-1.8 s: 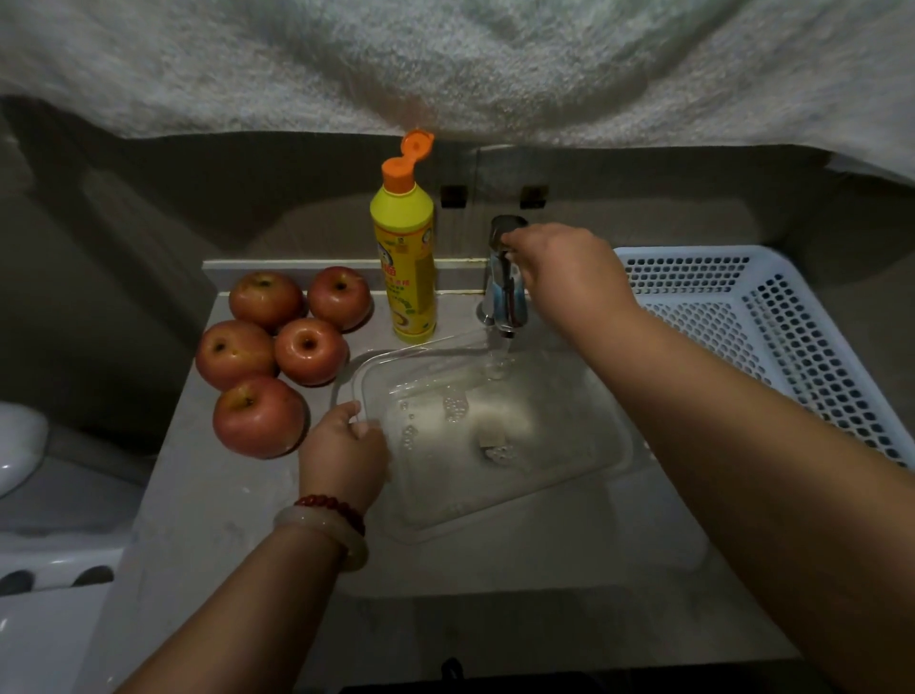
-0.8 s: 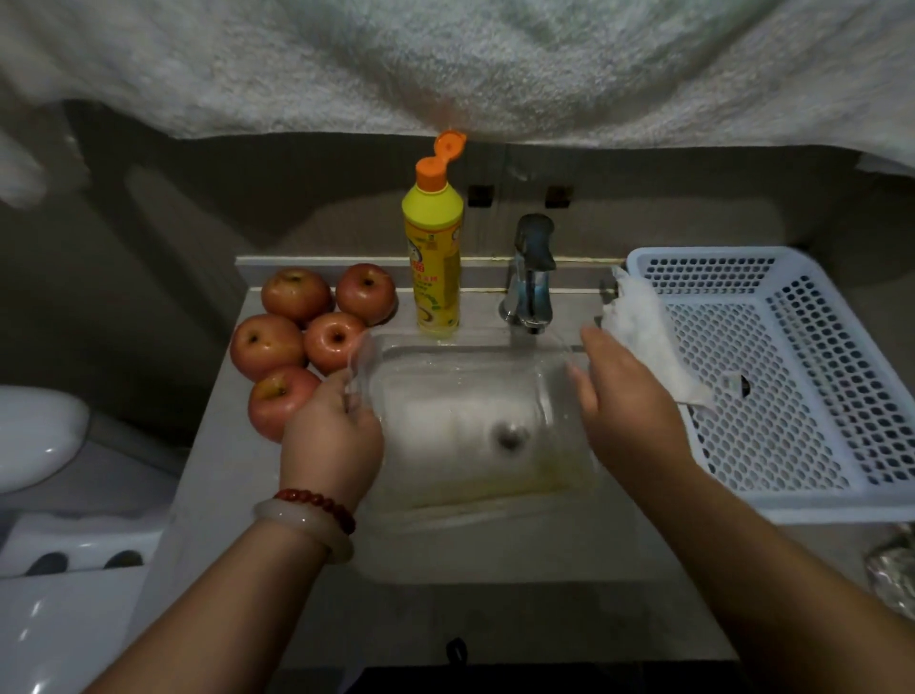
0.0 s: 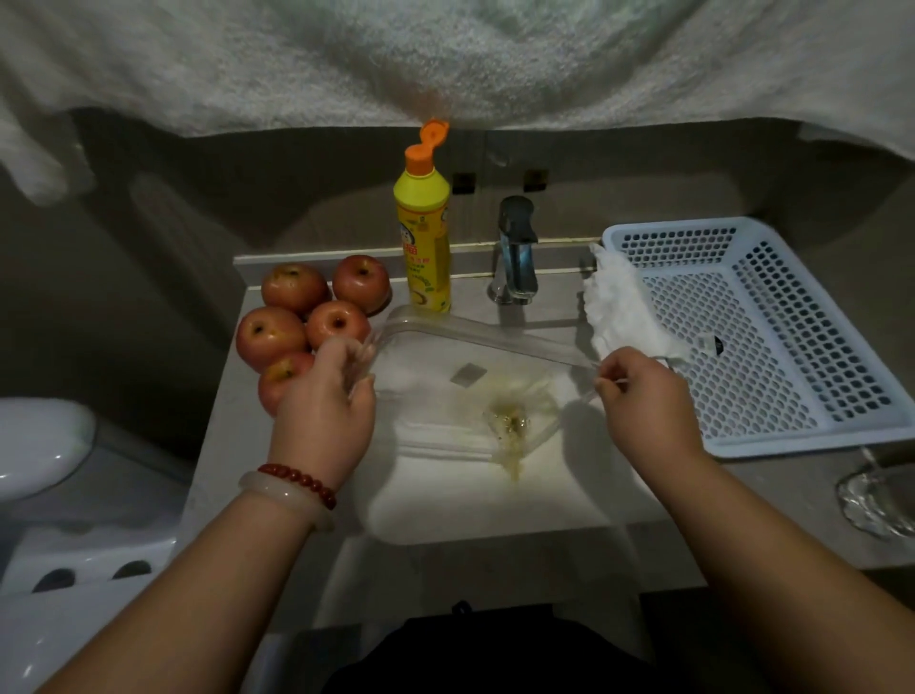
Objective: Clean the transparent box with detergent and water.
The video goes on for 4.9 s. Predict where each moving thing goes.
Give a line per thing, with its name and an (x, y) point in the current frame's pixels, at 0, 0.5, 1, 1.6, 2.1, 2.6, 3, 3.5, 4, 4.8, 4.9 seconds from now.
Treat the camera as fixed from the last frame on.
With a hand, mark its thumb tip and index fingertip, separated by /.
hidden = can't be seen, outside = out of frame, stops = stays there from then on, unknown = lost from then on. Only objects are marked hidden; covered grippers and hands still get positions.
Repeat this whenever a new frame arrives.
transparent plastic box: (479, 389) (487, 381) (461, 414) (502, 399) (512, 395) (511, 400) (500, 404) (503, 417) (475, 415) (467, 402) (464, 406)
left hand: (370, 376)/(368, 362) (359, 391)/(355, 393) (372, 397)/(366, 403) (403, 412)/(397, 394) (416, 410)/(412, 390) (413, 403)/(407, 385) (395, 411)/(390, 395) (415, 439)/(408, 418) (366, 418)/(366, 410) (374, 373)/(373, 364) (366, 389)/(368, 388)
right hand: (601, 377)/(598, 381) (622, 377)/(618, 387) (557, 291)/(553, 236) (512, 230)/(517, 238) (513, 208)/(512, 212) (511, 201)/(514, 208) (564, 267)/(561, 250) (606, 374)/(589, 344) (578, 397)/(569, 393) (573, 402)/(568, 370) (573, 406)/(560, 382)

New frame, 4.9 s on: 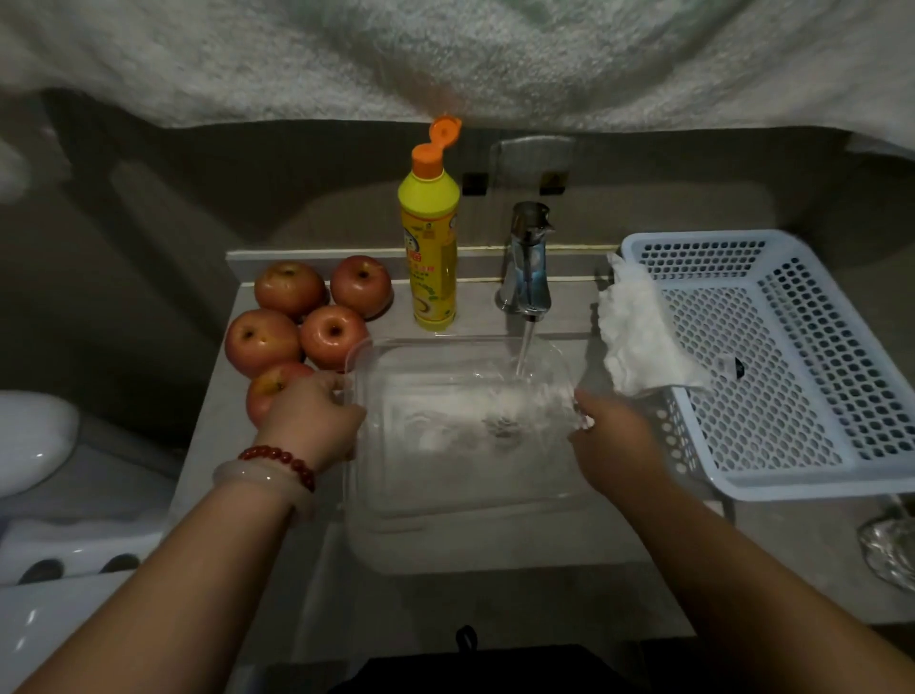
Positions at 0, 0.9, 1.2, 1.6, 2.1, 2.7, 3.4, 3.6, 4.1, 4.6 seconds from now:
transparent plastic box: (466, 428) (495, 440) (485, 452) (472, 442) (484, 412) (485, 417) (507, 452) (508, 447) (473, 449) (468, 439)
left hand: (361, 408)/(364, 407) (380, 440)/(377, 414) (373, 446)/(372, 425) (357, 422)/(367, 428) (367, 389)/(362, 374) (354, 424)/(347, 427) (359, 461)/(367, 462) (372, 462)/(387, 461) (363, 439)/(372, 444) (348, 433)/(357, 435)
right hand: (582, 432)/(569, 403) (589, 370)/(599, 310) (531, 271)/(527, 205) (573, 392)/(593, 338) (611, 369)/(600, 355) (620, 419)/(637, 429) (650, 460)/(659, 469) (665, 478)/(645, 456) (624, 404)/(598, 363) (387, 216)/(446, 191)

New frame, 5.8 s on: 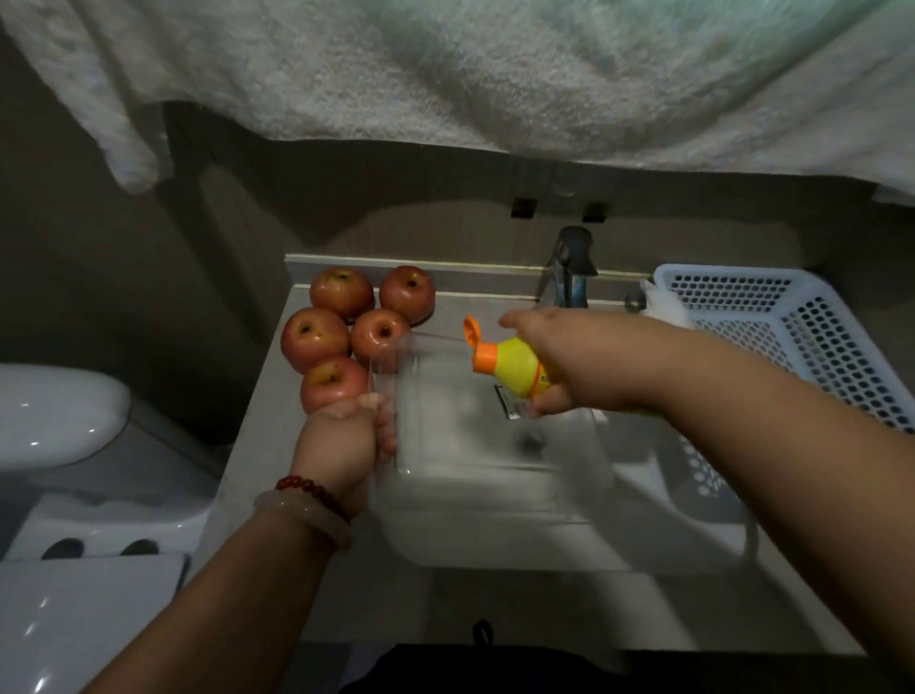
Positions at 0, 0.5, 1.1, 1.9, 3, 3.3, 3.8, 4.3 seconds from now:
transparent plastic box: (493, 426) (480, 430) (475, 428) (474, 433) (487, 424) (499, 427) (501, 430) (515, 429)
yellow detergent bottle with orange cap: (593, 369) (613, 358) (612, 360) (528, 219) (476, 251) stops
left hand: (385, 397)/(391, 412) (377, 395)/(383, 406) (373, 393)/(376, 406) (361, 391)/(373, 413) (388, 395)/(404, 413) (405, 392)/(425, 401) (408, 394)/(424, 403) (415, 401)/(431, 399)
right hand: (526, 413)/(497, 323) (527, 381)/(484, 330) (520, 386)/(477, 334) (482, 188)/(520, 118) (396, 460)/(411, 371) (451, 414)/(477, 351) (480, 425)/(494, 365) (545, 401)/(561, 363)

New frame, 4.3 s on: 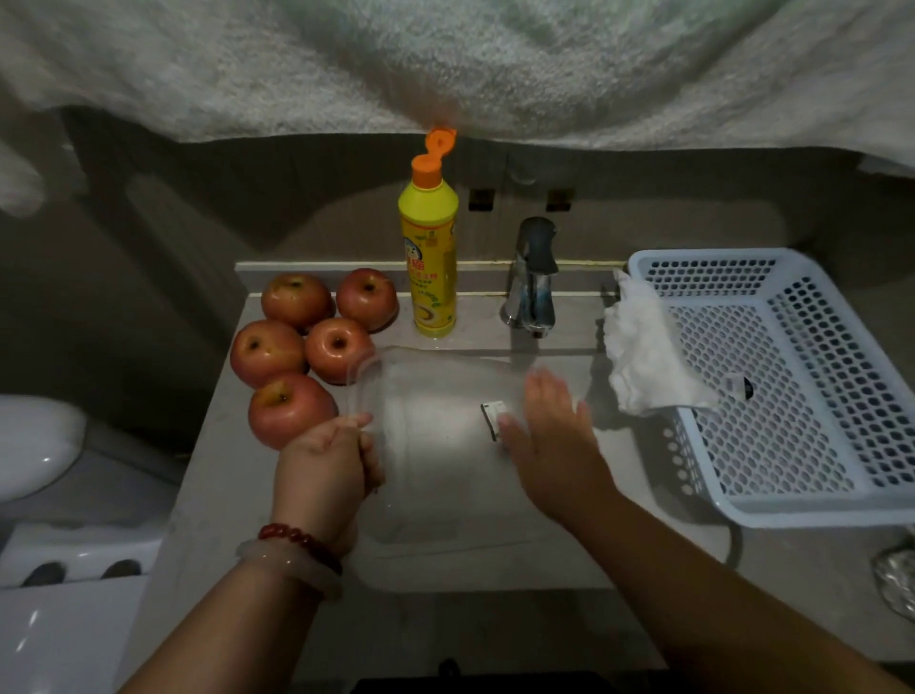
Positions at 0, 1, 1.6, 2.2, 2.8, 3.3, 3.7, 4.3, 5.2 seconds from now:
transparent plastic box: (472, 446) (485, 429) (505, 423) (508, 425) (485, 432) (486, 431) (492, 433) (481, 440) (468, 436)
left hand: (362, 422)/(378, 420) (381, 416)/(401, 417) (397, 408)/(421, 402) (400, 407)/(422, 401) (382, 410)/(402, 401) (380, 410)/(403, 401) (388, 409)/(412, 402) (374, 414)/(398, 410) (362, 421)/(381, 433)
right hand: (503, 414)/(527, 366) (541, 256)/(557, 195) (541, 256)/(551, 238) (538, 243)/(549, 217) (517, 387)/(528, 349) (505, 397)/(518, 352) (504, 403)/(518, 356) (482, 389)/(490, 351) (498, 383)/(514, 338)

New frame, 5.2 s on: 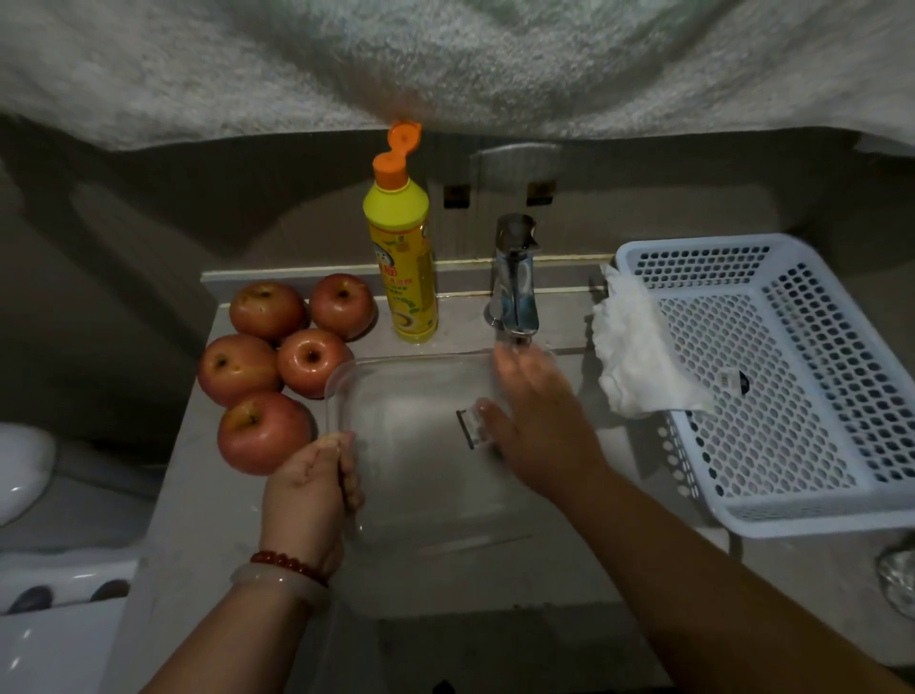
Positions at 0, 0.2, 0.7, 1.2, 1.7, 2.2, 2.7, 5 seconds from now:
transparent plastic box: (450, 452) (445, 451) (446, 452) (450, 453) (448, 455) (478, 454) (565, 472) (567, 424)
left hand: (337, 441)/(356, 455) (328, 458)/(348, 469) (335, 452)/(352, 464) (334, 448)/(351, 454) (329, 459)/(348, 474) (363, 445)/(382, 441) (527, 406)/(495, 368) (519, 374)/(513, 369)
right hand: (480, 394)/(497, 344) (486, 427)/(500, 365) (483, 423)/(489, 363) (501, 393)/(512, 341) (519, 370)/(535, 333) (590, 384)/(575, 417) (672, 450)/(661, 460) (648, 391)/(647, 380)

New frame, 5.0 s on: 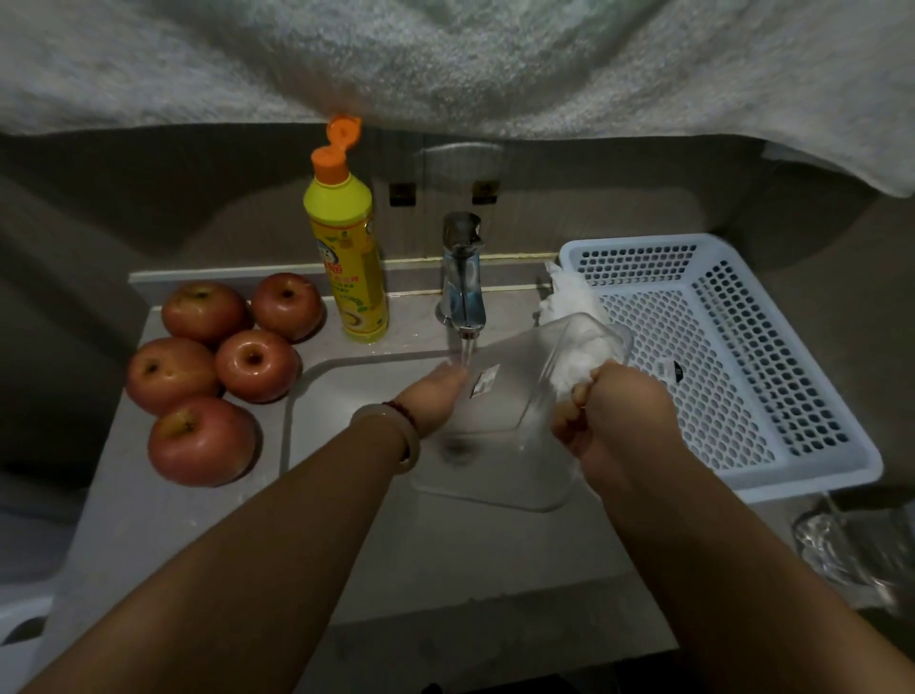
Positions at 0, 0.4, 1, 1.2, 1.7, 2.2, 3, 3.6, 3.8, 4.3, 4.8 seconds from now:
transparent plastic box: (515, 415) (529, 418) (536, 414) (543, 416) (524, 443) (538, 431) (544, 436) (485, 469) (470, 478) (445, 457) (443, 436)
left hand: (470, 369)/(464, 365) (509, 383)/(488, 394) (476, 413)/(481, 409) (503, 362)/(492, 374) (505, 353)/(494, 354) (456, 391)/(458, 382) (515, 412)/(505, 393) (375, 373)/(392, 410) (364, 402)/(372, 423) (317, 417)/(311, 403) (328, 437)/(319, 422)
right hand: (589, 380)/(587, 368) (598, 380)/(591, 378) (605, 380)/(603, 373) (606, 375)/(607, 373) (601, 405)/(605, 407) (621, 383)/(616, 388) (626, 383)/(616, 397) (551, 407)/(559, 456) (536, 457)/(549, 487) (540, 433)/(562, 380) (558, 425)/(543, 380)

